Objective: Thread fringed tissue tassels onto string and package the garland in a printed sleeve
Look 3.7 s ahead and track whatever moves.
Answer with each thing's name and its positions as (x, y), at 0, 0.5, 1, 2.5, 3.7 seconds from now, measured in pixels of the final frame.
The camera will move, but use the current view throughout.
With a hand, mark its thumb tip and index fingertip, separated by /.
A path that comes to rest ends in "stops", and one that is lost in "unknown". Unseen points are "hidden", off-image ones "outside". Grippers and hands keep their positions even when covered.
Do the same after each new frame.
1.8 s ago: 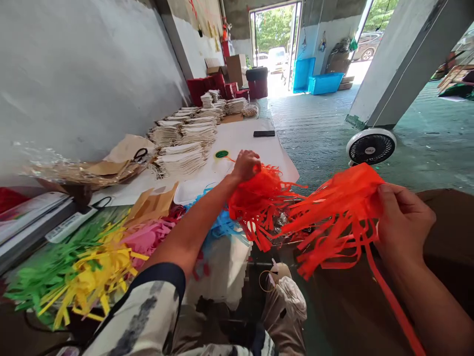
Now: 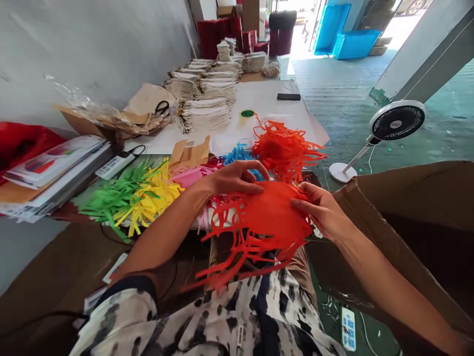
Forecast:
orange fringed tissue sheet: (271, 215) (267, 212) (267, 216) (271, 215) (262, 219)
left hand: (264, 193)/(265, 182) (273, 237)/(281, 218) (257, 225)/(260, 226) (264, 212)/(267, 216) (268, 240)/(274, 226)
right hand: (291, 201)/(295, 195) (287, 213)/(286, 196) (284, 229)/(282, 232) (279, 226)/(268, 221) (284, 233)/(274, 224)

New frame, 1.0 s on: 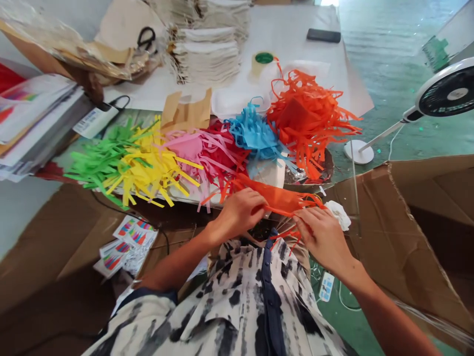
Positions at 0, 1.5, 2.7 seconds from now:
left hand: (265, 209)/(268, 210) (275, 196)/(277, 199) (275, 225)/(284, 212)
right hand: (296, 218)/(292, 219) (290, 213)/(278, 206) (295, 222)/(285, 210)

